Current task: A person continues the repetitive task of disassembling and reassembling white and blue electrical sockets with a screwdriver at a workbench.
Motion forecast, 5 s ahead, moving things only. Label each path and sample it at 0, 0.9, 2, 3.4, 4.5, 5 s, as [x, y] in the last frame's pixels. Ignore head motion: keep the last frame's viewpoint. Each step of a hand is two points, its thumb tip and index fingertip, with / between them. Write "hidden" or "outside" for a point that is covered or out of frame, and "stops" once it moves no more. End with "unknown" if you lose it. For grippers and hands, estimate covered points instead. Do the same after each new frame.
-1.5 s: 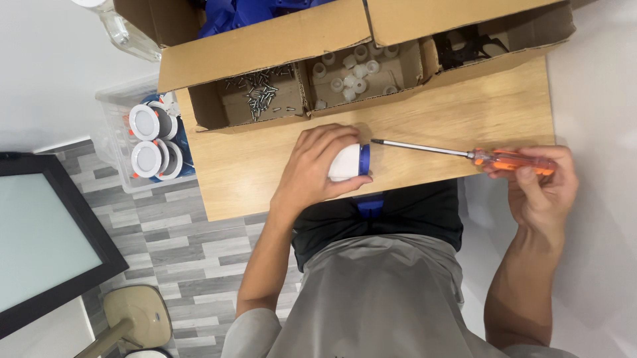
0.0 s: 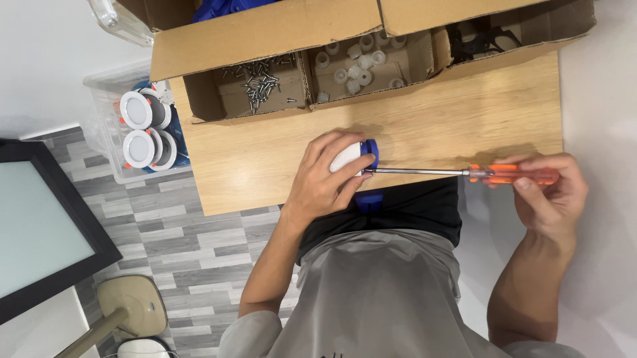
right hand: [520, 179]/[526, 168] [504, 189]/[506, 166] [501, 175]/[504, 165] [495, 182]/[504, 168] [501, 182]/[504, 154] [495, 183]/[511, 168]

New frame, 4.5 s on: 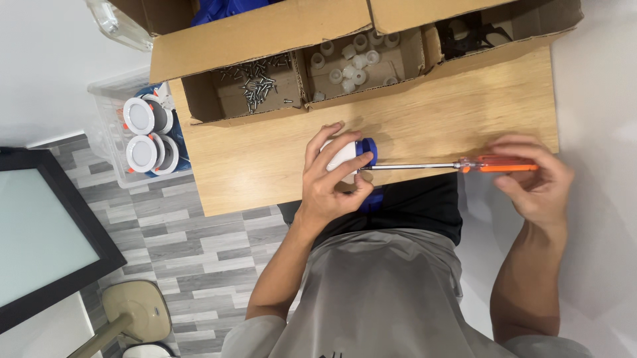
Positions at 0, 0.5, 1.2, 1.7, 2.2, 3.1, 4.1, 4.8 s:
orange-handled screwdriver: [453, 165] [454, 168] [455, 168] [454, 169] [453, 168] [467, 171] [471, 158] [463, 162]
left hand: [355, 168]/[371, 160] [357, 169]/[372, 161] [358, 172]/[371, 163] [358, 172]/[371, 163] [360, 171]/[372, 164] [369, 165]/[369, 164] [372, 185]/[359, 136] [367, 164]/[356, 157]
right hand: [495, 178]/[497, 150] [490, 180]/[505, 164] [491, 188]/[505, 158] [494, 179]/[503, 164] [502, 158]/[498, 160] [516, 184]/[525, 170] [543, 168]/[539, 156] [534, 167]/[528, 157]

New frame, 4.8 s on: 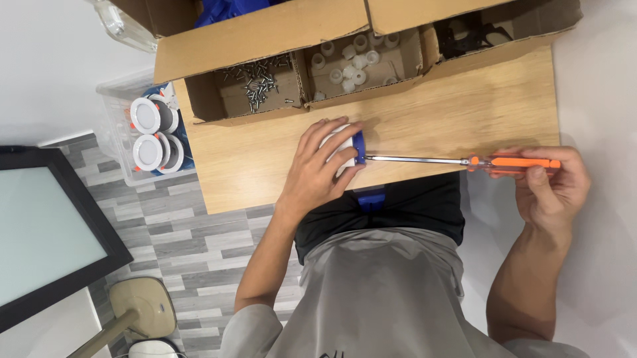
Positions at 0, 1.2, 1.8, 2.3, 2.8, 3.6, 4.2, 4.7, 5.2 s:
orange-handled screwdriver: [463, 161] [454, 158] [448, 161] [447, 162] [449, 160] [451, 158] [450, 160] stops
left hand: [365, 162]/[355, 155] [362, 162]/[366, 147] stops
right hand: [534, 166]/[528, 156] [490, 170]/[501, 154] [491, 166]/[492, 146] [494, 145]/[479, 151] [485, 175]/[493, 165] [483, 170]/[495, 154] [484, 171]/[497, 154] [486, 167]/[491, 153] [491, 154]/[482, 158]

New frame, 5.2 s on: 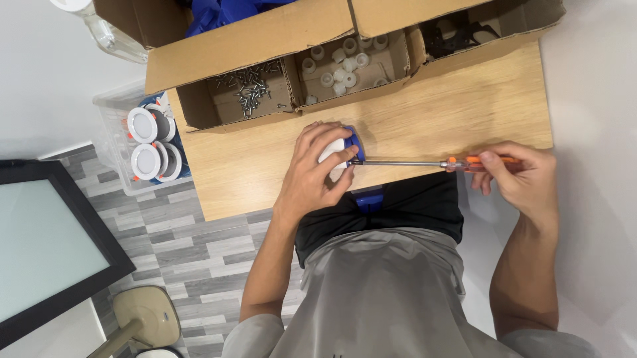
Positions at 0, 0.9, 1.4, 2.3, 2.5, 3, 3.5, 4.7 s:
orange-handled screwdriver: [441, 164] [442, 163] [443, 162] [460, 167] [458, 159] [424, 144] [386, 143] [372, 136]
white socket housing: [333, 154] [332, 153] [332, 153] [325, 153] [320, 161] [307, 163] [337, 154] [338, 169]
blue socket with black core: [354, 143] [354, 144] [354, 143] [344, 149] [339, 156] [329, 159] [349, 150] [339, 165]
left hand: [352, 163]/[354, 152] [348, 162]/[353, 155] [350, 160]/[354, 156] [360, 159]/[354, 159] [330, 145]/[321, 143] [287, 141]/[276, 134] [362, 169]/[350, 135] [365, 177]/[351, 152]
right hand: [482, 152]/[474, 156] [477, 163]/[480, 155] [488, 144]/[474, 149] [512, 161]/[519, 151] [516, 156]/[522, 143] [487, 141]/[495, 131] [449, 139]/[453, 124] [438, 125]/[442, 119]

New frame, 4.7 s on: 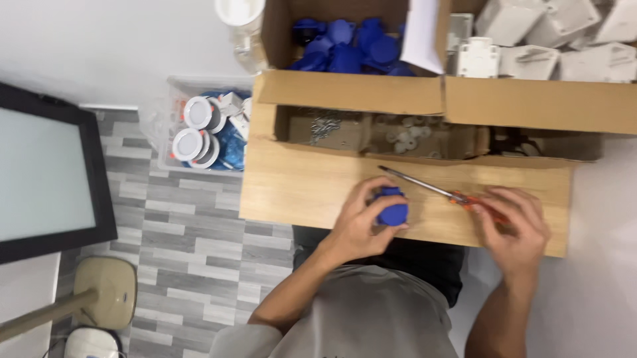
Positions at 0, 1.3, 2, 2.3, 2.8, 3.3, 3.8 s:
orange-handled screwdriver: [448, 195] [606, 270] [459, 206] [446, 199] [555, 193] [506, 118] [556, 96]
blue socket with black core: [392, 207] [478, 280] [263, 159] [200, 152] [295, 69] [344, 59] [382, 54]
left hand: [407, 224]/[404, 200] [375, 324]/[393, 245] [176, 193]/[204, 125] [136, 169]/[167, 154] [261, 58]/[302, 34] [330, 32]/[372, 26] [361, 25]/[398, 26]
right hand: [475, 201]/[481, 198] [614, 183]/[602, 184] [429, 204]/[435, 186] [431, 193]/[433, 183] [527, 158]/[517, 154] [501, 89]/[479, 95] [506, 80]/[473, 92]

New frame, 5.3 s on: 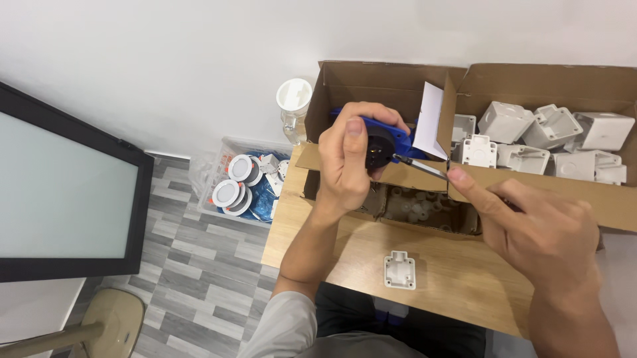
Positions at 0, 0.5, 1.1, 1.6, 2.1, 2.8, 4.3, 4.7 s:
orange-handled screwdriver: [483, 191] [493, 192] [466, 192] [488, 176] [476, 191] [497, 194] outside [630, 191]
blue socket with black core: [381, 143] [391, 144] [385, 137] [359, 133] [381, 142] [378, 140] [315, 121] [331, 129]
left hand: [357, 121]/[392, 122] [372, 123]/[405, 124] [366, 119]/[394, 114] [330, 117]/[365, 105] [350, 124]/[387, 115] [349, 122]/[385, 116] [296, 150]/[289, 108] [337, 177]/[315, 81]
right hand: [504, 179]/[455, 174] [498, 170]/[444, 173] [451, 188]/[431, 166] [494, 164]/[458, 158] [477, 174]/[434, 171] [483, 175]/[426, 171] [582, 177]/[568, 161] [579, 173]/[567, 159]

